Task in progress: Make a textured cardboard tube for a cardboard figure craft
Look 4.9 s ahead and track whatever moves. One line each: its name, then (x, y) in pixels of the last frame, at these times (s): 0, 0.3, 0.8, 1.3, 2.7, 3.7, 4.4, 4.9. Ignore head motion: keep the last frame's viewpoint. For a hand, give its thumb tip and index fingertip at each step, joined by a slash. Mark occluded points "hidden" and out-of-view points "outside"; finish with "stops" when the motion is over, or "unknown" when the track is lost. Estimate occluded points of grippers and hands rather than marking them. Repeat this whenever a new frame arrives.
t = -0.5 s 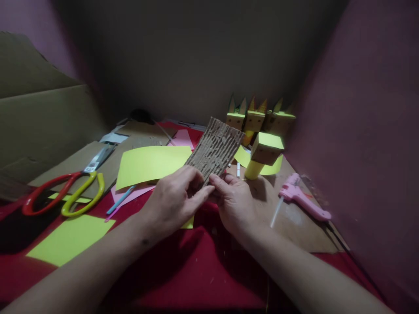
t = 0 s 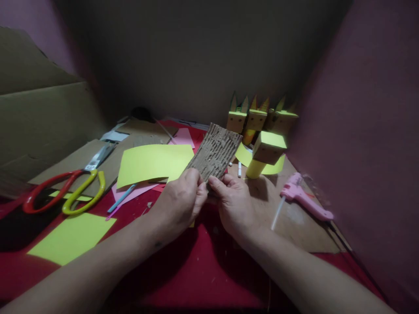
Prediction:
brown corrugated cardboard piece: (212, 157) (214, 155) (211, 155) (208, 155) (199, 166) stops
left hand: (203, 184)/(200, 192) (204, 181)/(199, 191) (203, 184)/(203, 189) (202, 185)/(202, 189) (199, 196)/(199, 199) (198, 187)/(196, 193) (199, 188)/(199, 191) (202, 184)/(202, 189)
right hand: (208, 177)/(208, 183) (210, 175)/(211, 181) (208, 175)/(209, 180) (208, 175)/(211, 183) (204, 194)/(202, 184) (199, 194)/(205, 185) (202, 198)/(201, 193) (201, 194)/(202, 187)

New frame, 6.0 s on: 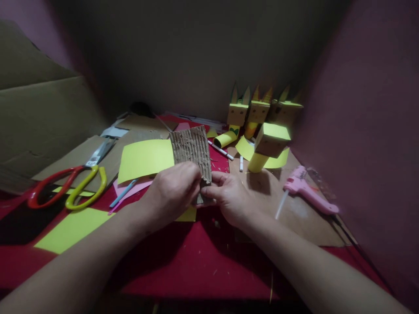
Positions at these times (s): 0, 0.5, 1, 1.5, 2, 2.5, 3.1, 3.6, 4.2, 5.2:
brown corrugated cardboard piece: (192, 160) (203, 153) (200, 154) (207, 150) (195, 135) (206, 139) (207, 142) (207, 144) (203, 158) (212, 168)
left hand: (197, 180)/(197, 187) (203, 226)/(199, 231) (127, 237)/(131, 238) (193, 185)/(209, 178) (188, 159)/(193, 161) (200, 169)/(204, 173) (202, 173)/(205, 171) (201, 170)/(201, 179) (195, 168)/(193, 178) (199, 179)/(202, 187)
right hand: (200, 194)/(197, 184) (208, 179)/(209, 169) (209, 180)/(206, 165) (212, 168)/(209, 162) (208, 177)/(206, 154) (212, 163)/(215, 173) (208, 166)/(212, 176) (210, 166)/(215, 177) (202, 184)/(201, 161) (209, 171)/(213, 156)

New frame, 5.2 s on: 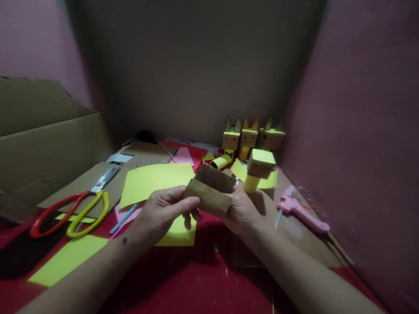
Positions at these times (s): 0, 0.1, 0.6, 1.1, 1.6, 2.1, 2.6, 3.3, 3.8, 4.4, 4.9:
brown corrugated cardboard piece: (211, 191) (210, 192) (198, 206) (198, 210) (197, 185) (196, 189) (198, 190) (202, 192) (198, 197) (204, 193) (200, 194)
left hand: (200, 202)/(202, 209) (200, 199)/(202, 205) (190, 200)/(194, 207) (193, 196)/(198, 206) (191, 186)/(193, 192) (192, 187)/(196, 188) (194, 190)/(194, 192) (188, 194)/(192, 182) (182, 198)/(191, 193) (191, 191)/(187, 201) (195, 194)/(194, 199)
right hand: (208, 194)/(211, 180) (206, 193)/(206, 181) (205, 214)/(188, 191) (209, 216)/(186, 194) (201, 198)/(203, 190) (205, 192)/(200, 190) (203, 195)/(200, 191) (208, 194)/(208, 191) (205, 200)/(204, 196) (210, 194)/(209, 192) (207, 195)/(207, 190)

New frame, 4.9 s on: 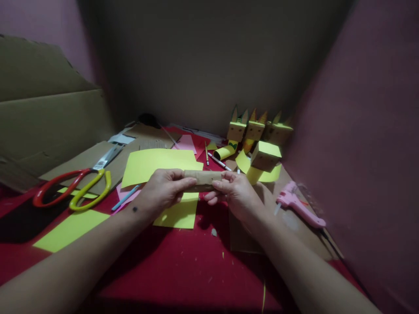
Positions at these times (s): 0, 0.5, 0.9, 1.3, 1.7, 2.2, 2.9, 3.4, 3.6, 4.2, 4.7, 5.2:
brown corrugated cardboard piece: (202, 181) (201, 178) (201, 179) (202, 178) (208, 177) (192, 189) (190, 194) (189, 196) (187, 187) (200, 172) (201, 166) (203, 167)
left hand: (198, 180)/(196, 185) (197, 178)/(193, 185) (198, 180)/(196, 182) (196, 179)/(196, 181) (196, 178)/(196, 177) (209, 214)/(209, 175) (213, 221)/(205, 184) (215, 228)/(203, 191) (207, 210)/(193, 164) (189, 175)/(185, 183) (196, 168)/(193, 174) (204, 170)/(203, 171)
right hand: (210, 181)/(210, 178) (213, 178)/(208, 178) (213, 177)/(210, 177) (211, 178)/(212, 181) (212, 177)/(211, 177) (208, 194)/(211, 189) (200, 204)/(203, 203) (197, 201)/(203, 199) (200, 189)/(198, 193) (206, 178)/(203, 176) (214, 166)/(209, 171) (213, 165)/(212, 170)

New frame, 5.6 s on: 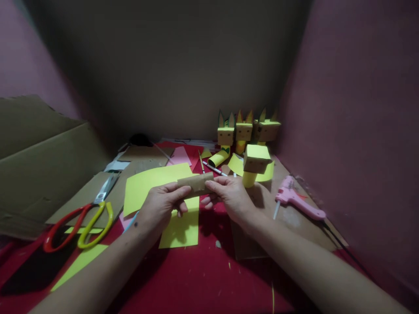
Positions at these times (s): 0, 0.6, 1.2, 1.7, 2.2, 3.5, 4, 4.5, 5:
brown corrugated cardboard piece: (196, 184) (198, 185) (193, 183) (190, 188) (192, 185) (192, 198) (190, 208) (195, 194) (194, 194)
left hand: (194, 188)/(197, 187) (195, 190)/(197, 187) (187, 190)/(191, 186) (187, 192)/(188, 189) (186, 191)/(186, 187) (182, 201)/(192, 188) (185, 204)/(194, 191) (179, 191)/(191, 188) (185, 211)/(189, 200)
right hand: (204, 181)/(204, 186) (198, 190)/(198, 188) (197, 196)/(202, 180) (192, 210)/(196, 197) (191, 205)/(196, 196) (201, 197)/(208, 196) (199, 213)/(202, 210) (207, 193)/(211, 186) (211, 194)/(218, 189)

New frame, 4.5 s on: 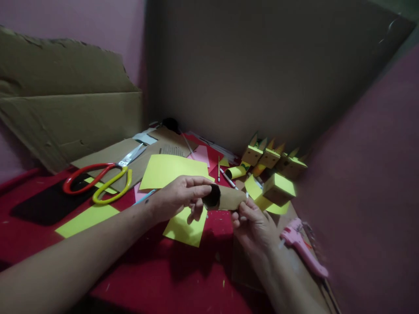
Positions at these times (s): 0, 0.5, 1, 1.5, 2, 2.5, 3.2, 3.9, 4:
left hand: (213, 189)/(220, 191) (217, 211)/(223, 202) (214, 203)/(214, 209) (215, 201)/(210, 208) (213, 196)/(208, 204) (214, 197)/(207, 197) (214, 198)/(216, 195) (218, 197)/(208, 188) (219, 198)/(214, 190)
right hand: (238, 203)/(238, 197) (236, 205)/(238, 202) (232, 202)/(236, 201) (231, 202)/(236, 201) (232, 201)/(233, 201) (231, 201)/(235, 204) (231, 200)/(234, 204) (230, 202)/(234, 212) (229, 203)/(234, 213)

